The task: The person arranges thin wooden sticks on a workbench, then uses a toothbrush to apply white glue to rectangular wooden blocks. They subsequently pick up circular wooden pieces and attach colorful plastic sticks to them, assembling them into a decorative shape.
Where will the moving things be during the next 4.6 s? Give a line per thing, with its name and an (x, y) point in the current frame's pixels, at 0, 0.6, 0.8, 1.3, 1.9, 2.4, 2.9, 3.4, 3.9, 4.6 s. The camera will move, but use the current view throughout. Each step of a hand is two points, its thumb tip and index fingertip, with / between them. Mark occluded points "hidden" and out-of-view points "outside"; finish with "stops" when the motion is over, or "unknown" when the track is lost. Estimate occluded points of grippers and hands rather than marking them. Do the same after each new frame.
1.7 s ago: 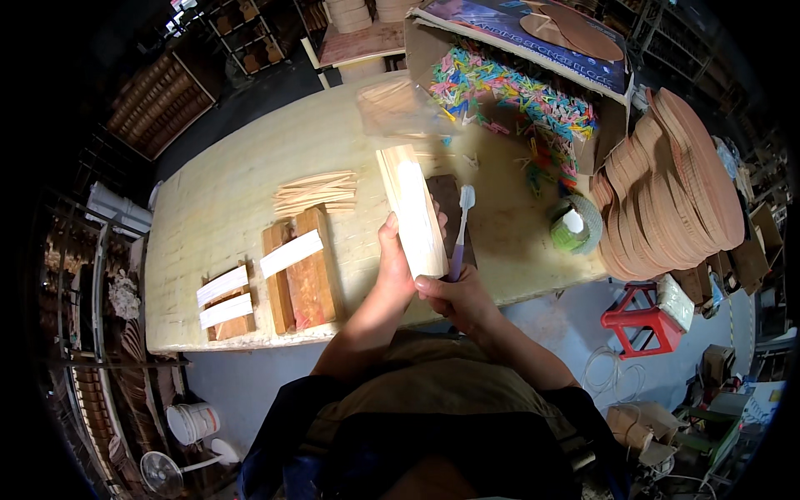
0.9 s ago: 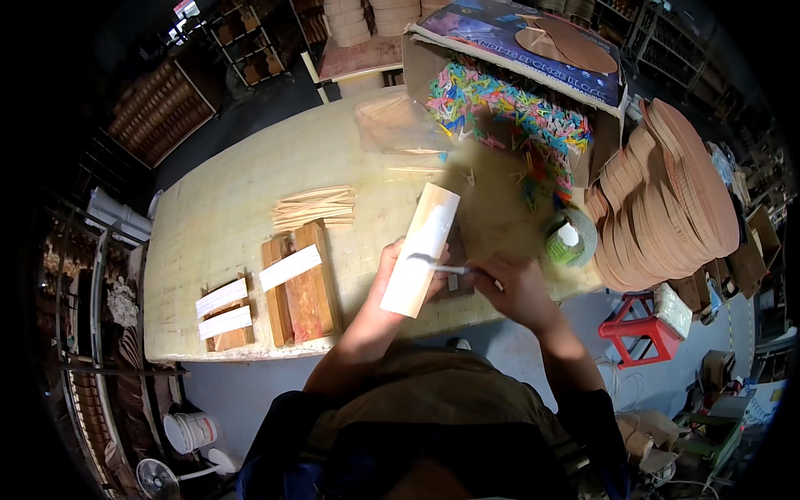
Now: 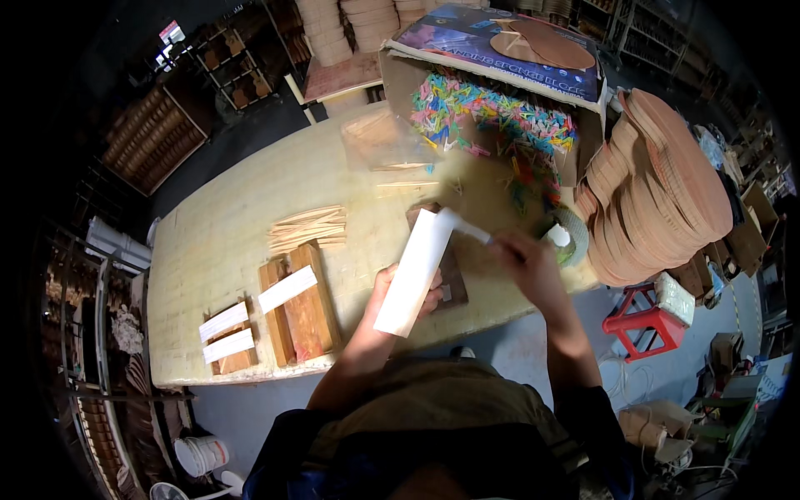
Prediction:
bundle of glue-coated wooden strips: (414, 272) (414, 270) (419, 271) (414, 275) (410, 266) (414, 260) (401, 259) (400, 264) (411, 273) (405, 269)
purple and white toothbrush: (479, 234) (491, 225) (468, 263) (577, 249) (547, 238) (463, 262) (438, 304) (441, 279) (464, 230) (457, 258)
left hand: (400, 261)/(433, 274) (397, 256)/(432, 264) (404, 258)/(434, 271) (390, 267)/(423, 269) (393, 256)/(430, 260) (402, 250)/(438, 251) (393, 248)/(425, 249) (386, 253)/(420, 253) (401, 262)/(434, 271) (392, 261)/(426, 265)
right hand: (495, 249)/(498, 244) (502, 253)/(504, 248) (490, 268)/(490, 263) (588, 257)/(593, 260) (563, 252)/(556, 255) (482, 275)/(485, 264) (456, 308)/(453, 299) (459, 292)/(460, 280) (476, 245)/(478, 236) (471, 267)/(473, 257)

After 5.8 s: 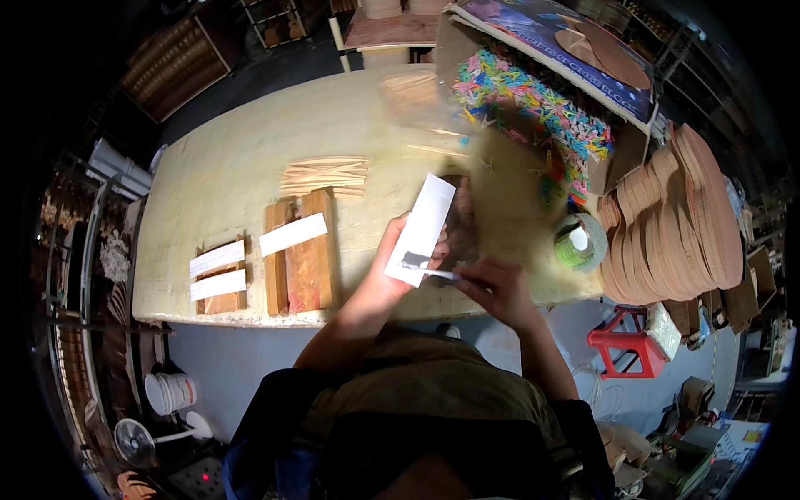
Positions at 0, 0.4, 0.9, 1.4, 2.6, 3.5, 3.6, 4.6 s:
bundle of glue-coated wooden strips: (420, 230) (430, 243) (360, 258) (291, 271) (293, 263) stops
purple and white toothbrush: (445, 275) (478, 252) (546, 256) (545, 256) (552, 252) stops
left hand: (410, 216)/(442, 226) (417, 229)/(448, 243) (330, 260)/(355, 238) (287, 291)/(286, 266) (573, 274)/(578, 286) (628, 286)/(648, 247) (647, 277)/(670, 245) (686, 280)/(715, 259)
right hand: (461, 284)/(462, 269) (493, 262)/(493, 255) (545, 250)/(547, 251) (548, 268)/(548, 267) (588, 284)/(588, 285) (641, 318)/(632, 318) (693, 313)/(685, 311) (757, 237)/(752, 239)

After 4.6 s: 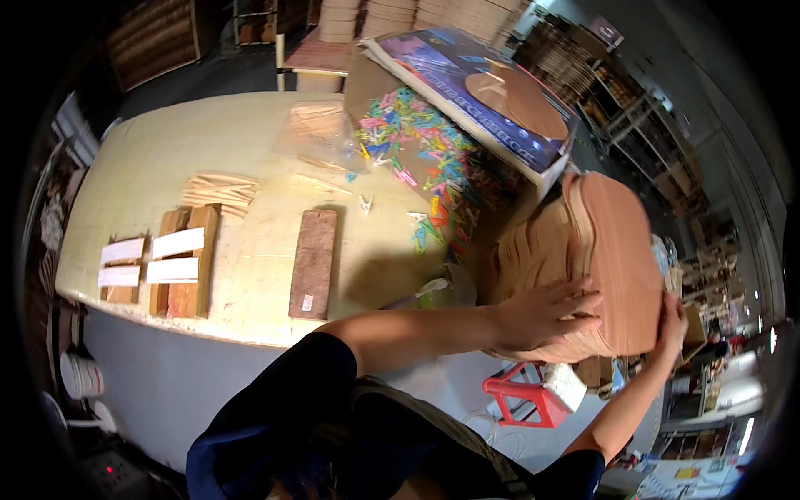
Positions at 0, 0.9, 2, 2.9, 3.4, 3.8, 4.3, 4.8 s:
guitar-shaped wooden panel: (621, 262) (326, 286) (311, 272) (311, 271) (313, 267) (315, 272) stops
left hand: (558, 342)/(596, 322) (288, 309)/(284, 303) (327, 271)/(325, 246) (333, 284)/(326, 260) (330, 290)/(326, 264) (331, 283)/(326, 262) (330, 264)/(327, 244) (320, 269)/(318, 242)
right hand: (673, 295)/(667, 297) (370, 326)/(374, 327) (450, 201)/(477, 207) (507, 182)/(523, 193) (481, 132)/(498, 130) (439, 158)/(453, 149) (440, 209)/(451, 201) (427, 305)/(465, 308)

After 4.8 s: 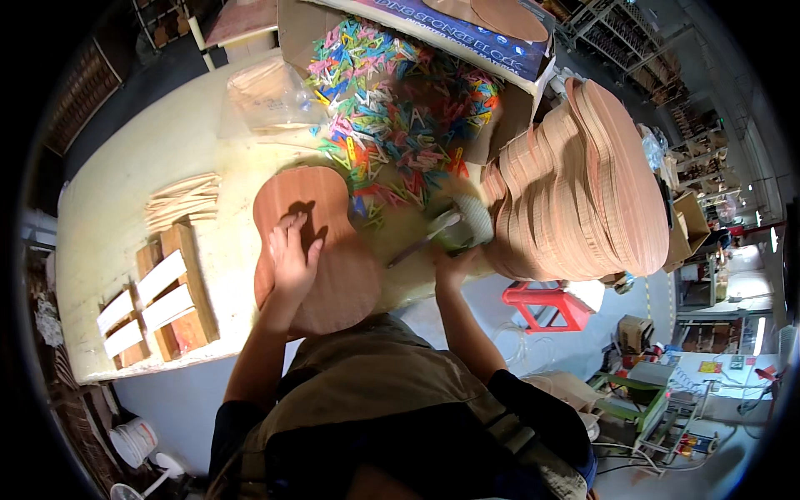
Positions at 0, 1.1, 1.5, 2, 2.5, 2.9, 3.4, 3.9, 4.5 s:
green glue container: (459, 226) (472, 207) stops
thin wooden brace strip: hidden hidden (180, 316) (303, 243) (311, 239) stops
light green clothespin: hidden hidden hidden (375, 210) (364, 224) (356, 223) stops
blue clothespin: hidden hidden hidden hidden hidden hidden (352, 168) (297, 191) (262, 250)
left hand: (316, 243)/(304, 216) (178, 327)/(180, 328) (170, 320)/(174, 319) (305, 243)/(302, 243) (312, 241)/(314, 239) (313, 238)/(314, 239) (319, 237)/(318, 237) (319, 237)/(317, 234) (322, 233)/(324, 221)
right hand: (436, 242)/(476, 237) (380, 221)/(377, 208) (386, 223)/(380, 209) (386, 201)/(385, 195) (381, 219)/(377, 221) (380, 210)/(371, 201) (355, 163)/(355, 158) (311, 190)/(309, 177) (255, 245)/(258, 245)

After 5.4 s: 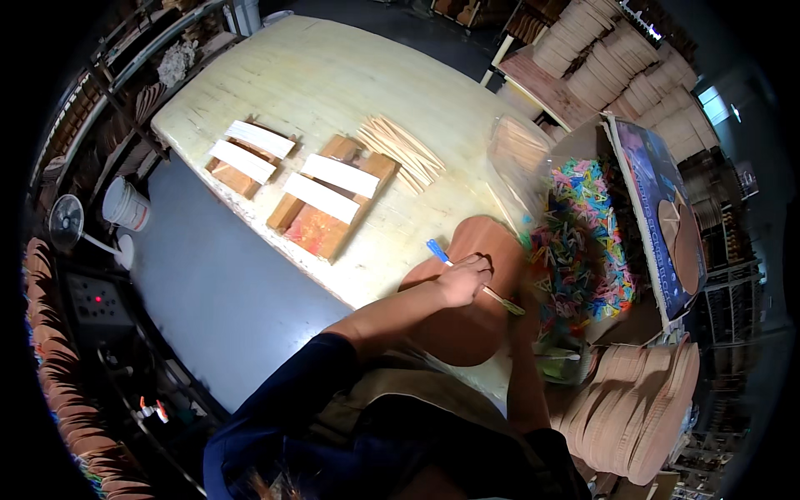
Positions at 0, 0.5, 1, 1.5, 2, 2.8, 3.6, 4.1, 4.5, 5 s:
guitar-shaped wooden panel: (468, 290) (468, 290) hidden hidden hidden hidden hidden (435, 281) (250, 159) (332, 103)
thin wooden brace strip: (479, 284) (396, 100) stops
thin wooden brace strip: hidden (236, 173) (240, 166) (452, 309) (445, 308) (451, 311) (416, 191) (391, 115) stops
orange clothespin: hidden hidden (534, 354) (515, 351) (501, 346) (434, 124) stops
yellow-green clothespin: hidden hidden hidden hidden hidden (543, 304) (411, 278) (337, 107) stops
pile of thin wooden sticks: (401, 151) (401, 151) (401, 151) (401, 151) (401, 151) (401, 151) (401, 151) (401, 151) (400, 146) (414, 169)
left hand: (478, 286)/(487, 280) (242, 168)/(238, 171) (235, 160)/(234, 161) (447, 303)/(451, 301) (449, 306)/(452, 306) (450, 309)/(453, 309) (454, 305)/(466, 300) (379, 313)/(380, 310) (211, 227)/(208, 216) (289, 135)/(290, 127)
right hand: (518, 298)/(521, 284) (542, 317)/(543, 308) (537, 359)/(539, 354) (522, 357)/(520, 354) (512, 350)/(508, 345) (528, 305)/(533, 308) (399, 264)/(399, 261) (446, 182)/(455, 171) (393, 167)/(421, 139) (427, 198)/(433, 171)

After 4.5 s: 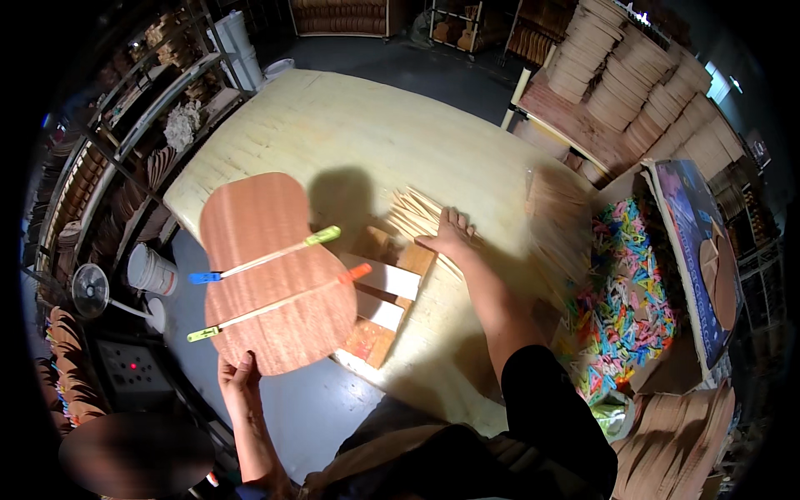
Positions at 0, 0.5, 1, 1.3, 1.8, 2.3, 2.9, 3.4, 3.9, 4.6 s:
guitar-shaped wooden panel: (271, 274) (347, 188) (414, 185) (402, 181) stops
guitar-shaped wooden panel: (703, 461) (703, 461) (703, 461) (703, 461) (698, 460) (591, 394) (508, 369) stops
thin wooden brace strip: hidden hidden hidden hidden hidden hidden hidden hidden (333, 301) (521, 361)
pile of thin wooden sticks: (428, 222) (446, 248) (476, 268) stops
left hand: (247, 355)/(240, 339) (307, 231)/(305, 219) (381, 190)/(365, 190) (583, 351)/(602, 325) (645, 490)/(675, 490) (541, 402)/(549, 381) (456, 366)/(455, 355) (347, 301)/(340, 301) (334, 292)/(335, 292) (519, 361)/(521, 361)
right hand: (423, 244)/(447, 208) (463, 274)/(466, 244) (607, 432)/(637, 412) unknown

